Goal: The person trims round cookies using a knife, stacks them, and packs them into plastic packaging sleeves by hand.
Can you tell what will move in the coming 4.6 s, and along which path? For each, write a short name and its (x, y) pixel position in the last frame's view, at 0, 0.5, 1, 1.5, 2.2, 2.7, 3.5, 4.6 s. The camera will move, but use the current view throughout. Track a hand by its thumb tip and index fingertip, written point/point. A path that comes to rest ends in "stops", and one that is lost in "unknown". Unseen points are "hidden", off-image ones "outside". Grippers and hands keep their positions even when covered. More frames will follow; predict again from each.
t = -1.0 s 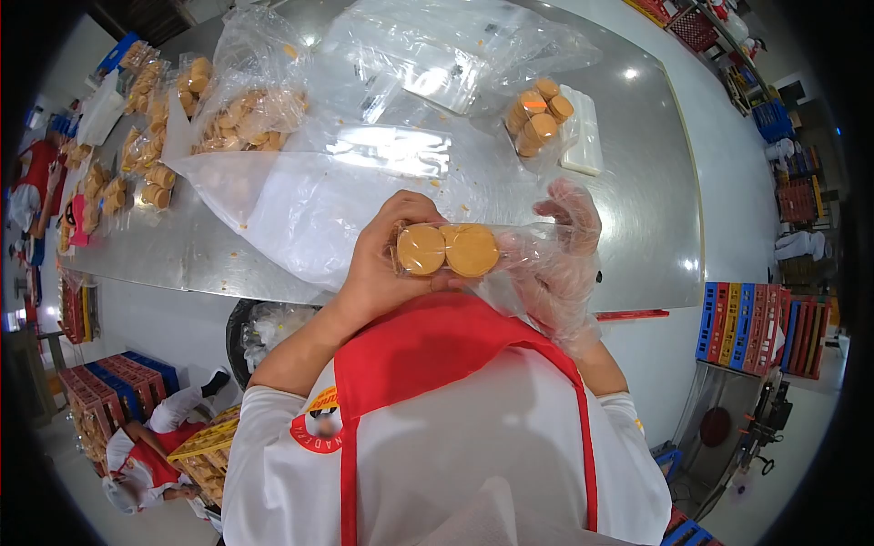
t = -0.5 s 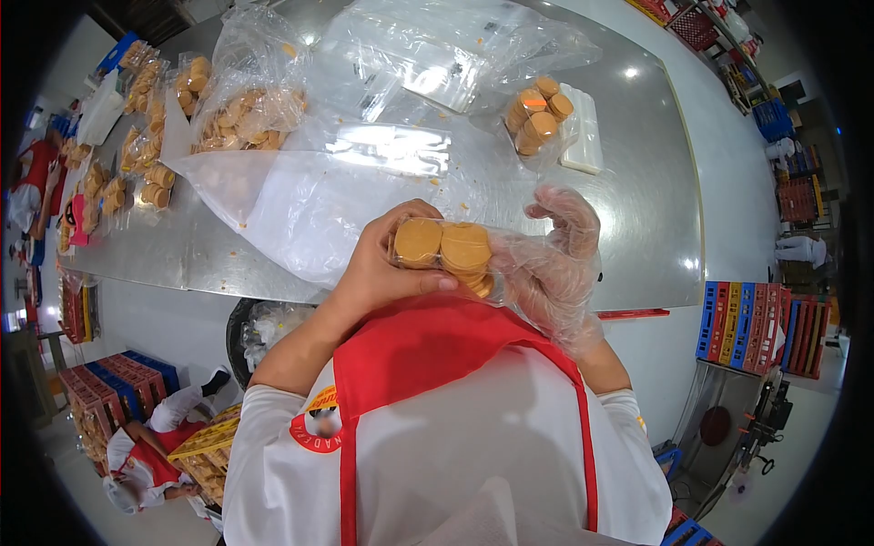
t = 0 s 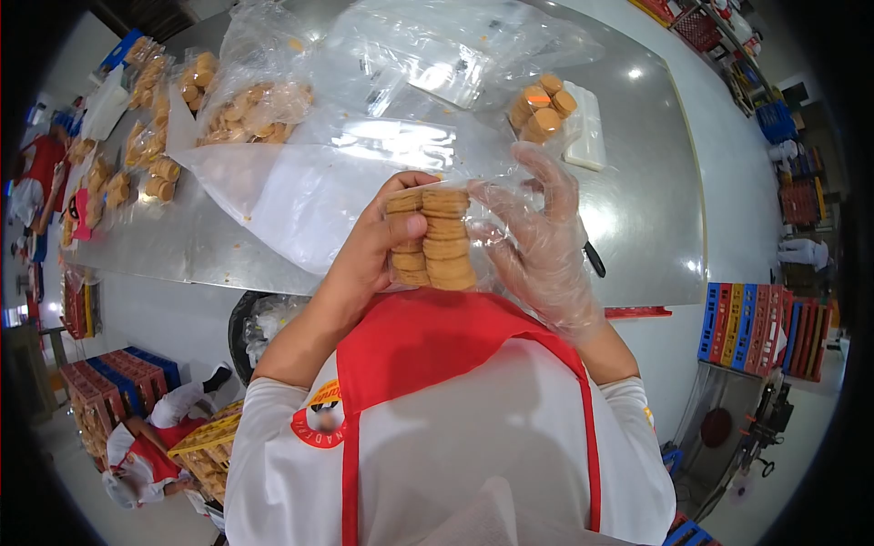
cookie stack in clear sleeve with orange label: (407, 239) (401, 233) (411, 235) (414, 236) (418, 225) (426, 228) (315, 214) (273, 224)
stack of round cookies: (448, 239) (438, 229) (452, 231) (456, 233) (461, 234) (473, 238) (498, 196) (445, 222)
left hand: (425, 219)/(437, 179) (408, 197)/(424, 183) (401, 191)/(434, 190) (400, 193)/(428, 184) (435, 246)/(417, 178) (444, 255)/(430, 190) (314, 234)/(305, 180) (271, 273)/(247, 222)
right hand: (476, 230)/(478, 193) (466, 276)/(475, 197) (471, 253)/(476, 203) (469, 266)/(483, 178) (473, 254)/(470, 177) (478, 252)/(470, 187) (489, 221)/(515, 158) (442, 240)/(444, 189)

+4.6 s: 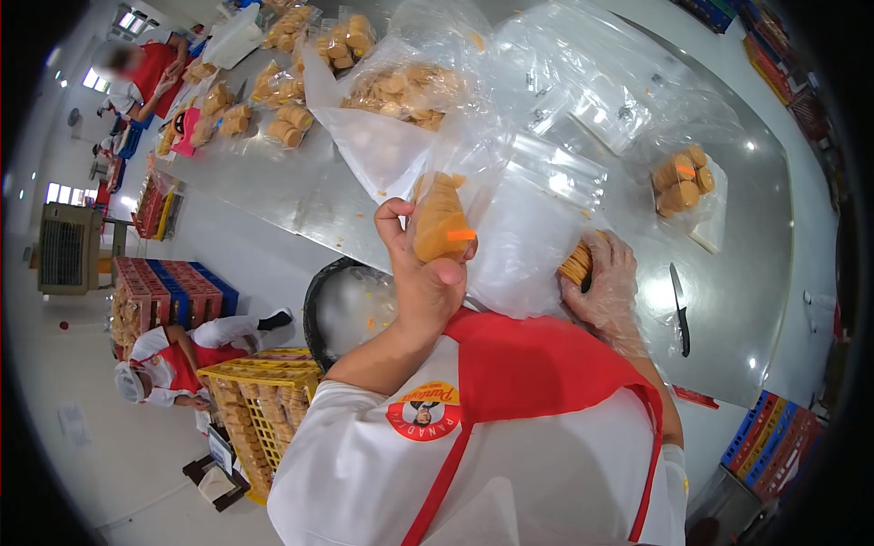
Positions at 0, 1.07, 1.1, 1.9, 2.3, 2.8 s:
cookie stack in clear sleeve with orange label: (442, 221) (481, 213) stops
stack of round cookies: (579, 263) (622, 259) (621, 259) (610, 289) (601, 299) (597, 303)
left hand: (441, 276)/(406, 206) (513, 250)/(474, 195) (513, 249)/(474, 193) (556, 300)/(565, 275) (561, 265)/(573, 246) (554, 266)/(558, 260)
right hand: (570, 279)/(588, 232) (609, 285)/(638, 222) (611, 287)/(639, 223) (582, 319)/(649, 256) (590, 347)/(626, 234) (596, 355)/(615, 234)

